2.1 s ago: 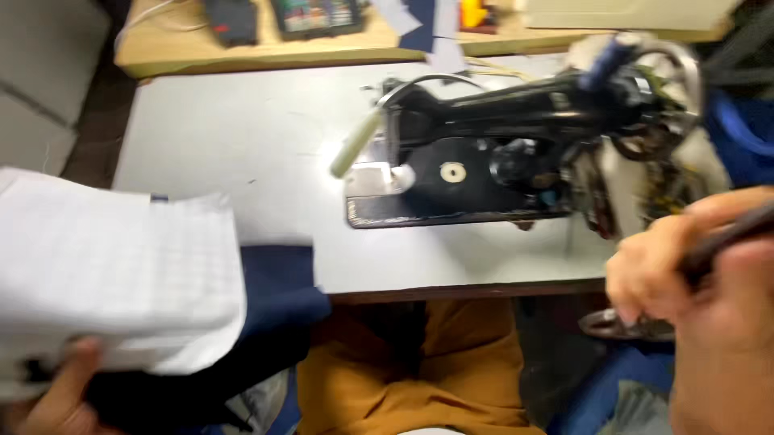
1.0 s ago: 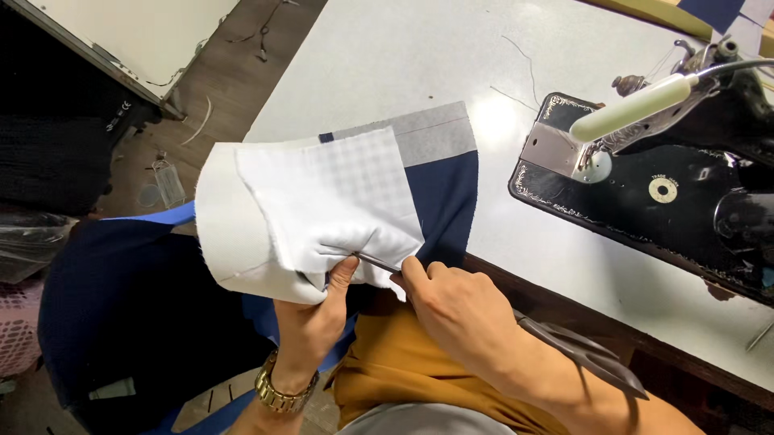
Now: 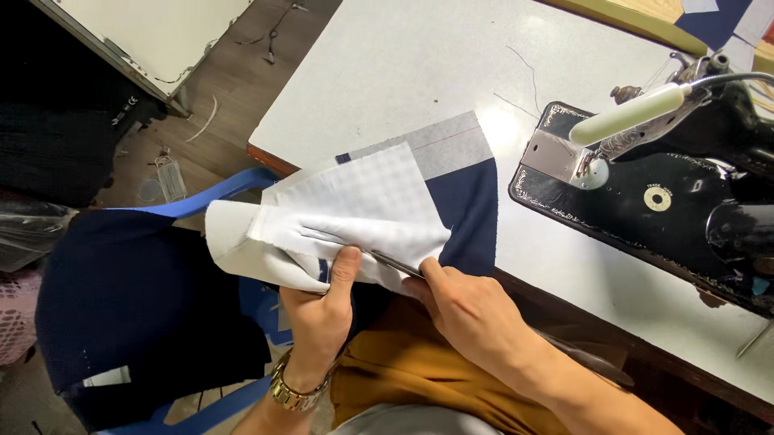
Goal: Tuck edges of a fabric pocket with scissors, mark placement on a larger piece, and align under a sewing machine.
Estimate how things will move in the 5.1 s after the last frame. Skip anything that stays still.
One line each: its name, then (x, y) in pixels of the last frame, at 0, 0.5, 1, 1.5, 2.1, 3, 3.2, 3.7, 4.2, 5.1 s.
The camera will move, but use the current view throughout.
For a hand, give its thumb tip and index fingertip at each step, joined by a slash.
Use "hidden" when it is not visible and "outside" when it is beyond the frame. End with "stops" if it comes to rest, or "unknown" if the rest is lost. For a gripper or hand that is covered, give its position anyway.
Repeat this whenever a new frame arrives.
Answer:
navy and white fabric pocket piece: (357, 217) (369, 214) (377, 220) (384, 219) (380, 217) (405, 215) (406, 213) (409, 213) (419, 201) (439, 168)
large dark tailor's scissors: (484, 308) (495, 312) (493, 306) (485, 298) (497, 312) (502, 299) (503, 298) (523, 296) (521, 286) (530, 267)
left hand: (357, 251)/(339, 234) (374, 251)/(357, 227) (378, 253)/(363, 232) (385, 255)/(365, 224) (365, 243)/(348, 227) (413, 242)/(391, 215) (410, 237)/(386, 215) (391, 217)/(363, 196) (409, 211)/(400, 195) (438, 183)/(431, 170)
right hand: (411, 286)/(437, 285) (425, 281)/(450, 283) (427, 287)/(451, 285) (426, 279)/(441, 281) (429, 295)/(457, 294) (445, 270)/(456, 264) (444, 271)/(463, 273) (458, 270)/(475, 273) (457, 262)/(478, 263) (473, 244)/(500, 254)

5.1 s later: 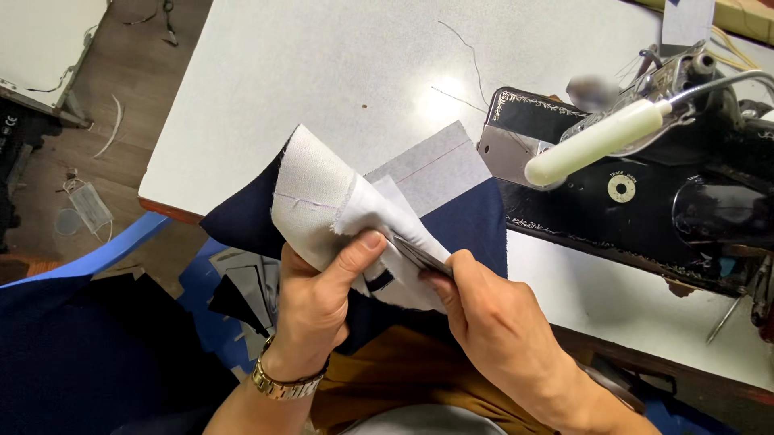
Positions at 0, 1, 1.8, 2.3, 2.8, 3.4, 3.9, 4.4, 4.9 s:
navy and white fabric pocket piece: (377, 215) (396, 251) (404, 244) (404, 234) (409, 234) (403, 250) (400, 250) (398, 256) (397, 258)
large dark tailor's scissors: (498, 304) (522, 332) (537, 335) (536, 332) (540, 334) (549, 340) (549, 342) stops
left hand: (379, 236)/(369, 217) (429, 265)/(423, 238) (430, 257)/(433, 254) (430, 250)/(428, 242) (435, 253)/(434, 247) (431, 269)/(431, 268) (427, 272)/(429, 267) (428, 278)/(427, 277) (422, 281)/(420, 268)
right hand: (433, 284)/(463, 291) (456, 276)/(448, 289) (459, 308)/(497, 317) (462, 304)/(490, 309) (469, 303)/(499, 314) (468, 308)/(508, 323) (465, 314)/(501, 324) stops

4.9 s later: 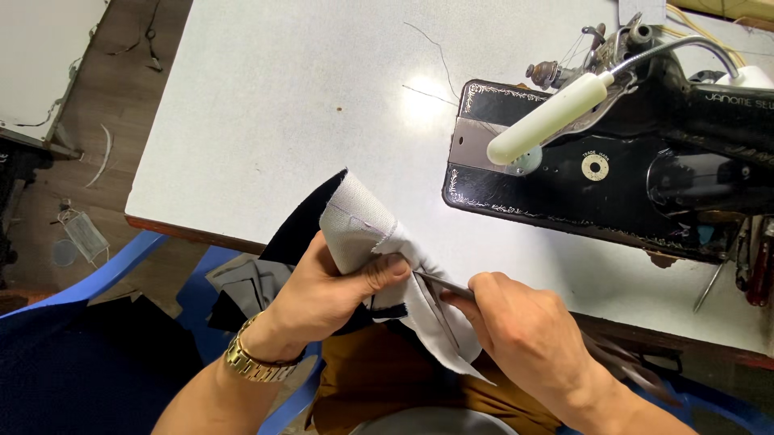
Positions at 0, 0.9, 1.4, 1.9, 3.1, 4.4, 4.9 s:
navy and white fabric pocket piece: (377, 247) (369, 263) (412, 277) (408, 267) (410, 270) (395, 262) (357, 280)
large dark tailor's scissors: (532, 320) (570, 349) (588, 367) (560, 358) (557, 359) (582, 336) (588, 238)
left hand: (403, 267)/(401, 255) (391, 266)/(393, 257) (442, 290)/(443, 289) (439, 266)/(437, 253) (445, 273)/(447, 264) (421, 262)/(412, 231) (292, 248)/(304, 250)
right hand: (453, 299)/(487, 308) (465, 327)/(515, 332) (479, 335)/(523, 338) (482, 318)/(509, 321) (483, 321)/(503, 322) (503, 302)/(535, 308) (470, 217)/(501, 211)

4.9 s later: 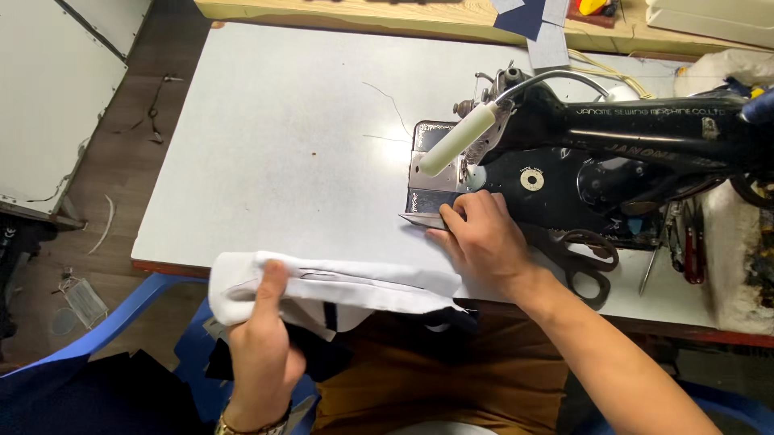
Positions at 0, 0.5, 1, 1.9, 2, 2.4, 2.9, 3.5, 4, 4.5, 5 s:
navy and white fabric pocket piece: (333, 290) (214, 320) (138, 402) (336, 293) (315, 311) outside (342, 351) (360, 353) (354, 354) (348, 328) (363, 330)
large dark tailor's scissors: (526, 236) (518, 239) (518, 239) (518, 239) (518, 239) (518, 239) (518, 239) (518, 239) (518, 239) (520, 264) (522, 333)
left hand: (273, 264)/(286, 270) (31, 347)/(94, 282) outside/(33, 425) (305, 433)/(288, 422) unknown
right hand: (429, 230)/(454, 223) (353, 304)/(364, 335) (363, 310)/(369, 295) (291, 245)/(302, 206) (305, 237)/(312, 199) outside/(333, 427) (339, 361)/(357, 349) (353, 322)/(377, 306) (383, 260)/(390, 225) (440, 244)/(429, 230) (420, 330)/(452, 324)

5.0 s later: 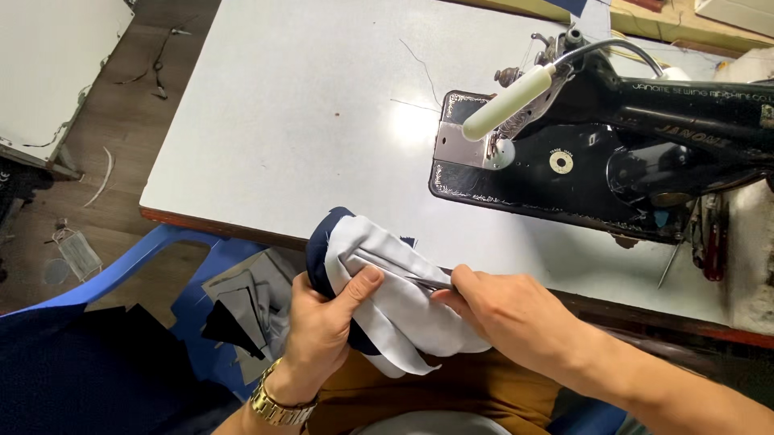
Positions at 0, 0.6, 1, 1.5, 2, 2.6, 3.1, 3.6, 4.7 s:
navy and white fabric pocket piece: (387, 296) (408, 306) (409, 304) (408, 308) (411, 312) (412, 311) (412, 314) (408, 317) (345, 324)
large dark tailor's scissors: (544, 314) (534, 324) (537, 324) (530, 328) (529, 328) (516, 318) (519, 320) (515, 322) (478, 318)
left hand: (377, 270)/(374, 261) (406, 278)/(396, 261) (405, 276)/(398, 260) (404, 279)/(400, 268) (406, 282)/(401, 280) (408, 280)/(405, 282) (410, 286)/(406, 284) (408, 288)/(405, 281) (336, 267)/(334, 285)
right hand: (440, 303)/(474, 299) (442, 304)/(467, 305) (444, 304)/(466, 307) (452, 312)/(452, 301) (446, 312)/(457, 307) (435, 300)/(455, 305) (437, 308)/(460, 306) (431, 306)/(454, 309) (393, 320)/(424, 313)

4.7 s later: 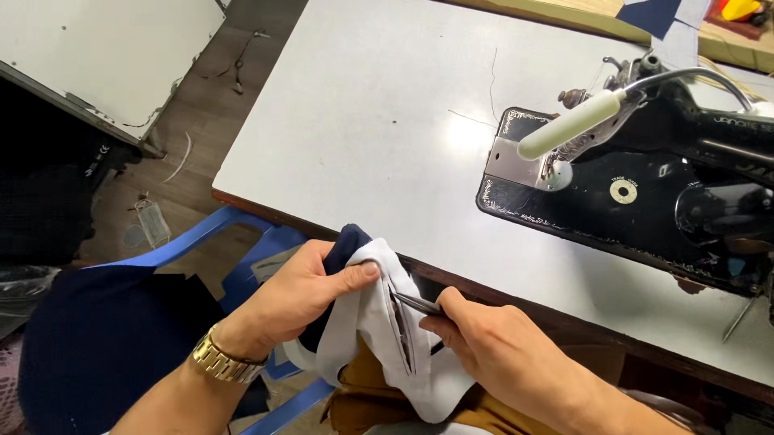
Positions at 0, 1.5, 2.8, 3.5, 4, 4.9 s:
navy and white fabric pocket piece: (381, 324) (385, 302) (380, 285) (447, 303) (452, 295) (465, 296)
large dark tailor's scissors: (514, 341) (505, 325) (528, 331) (572, 356) (558, 347) (559, 346)
left hand: (379, 268)/(375, 285) (384, 266)/(364, 288) (402, 292)/(360, 303) (442, 273)/(437, 308) (450, 255)/(463, 274) (457, 255)/(465, 284)
right hand: (427, 328)/(458, 326) (425, 313)/(453, 315) (428, 327)/(446, 317) (478, 319)/(515, 326) (484, 306)/(507, 311) (487, 304)/(504, 299)

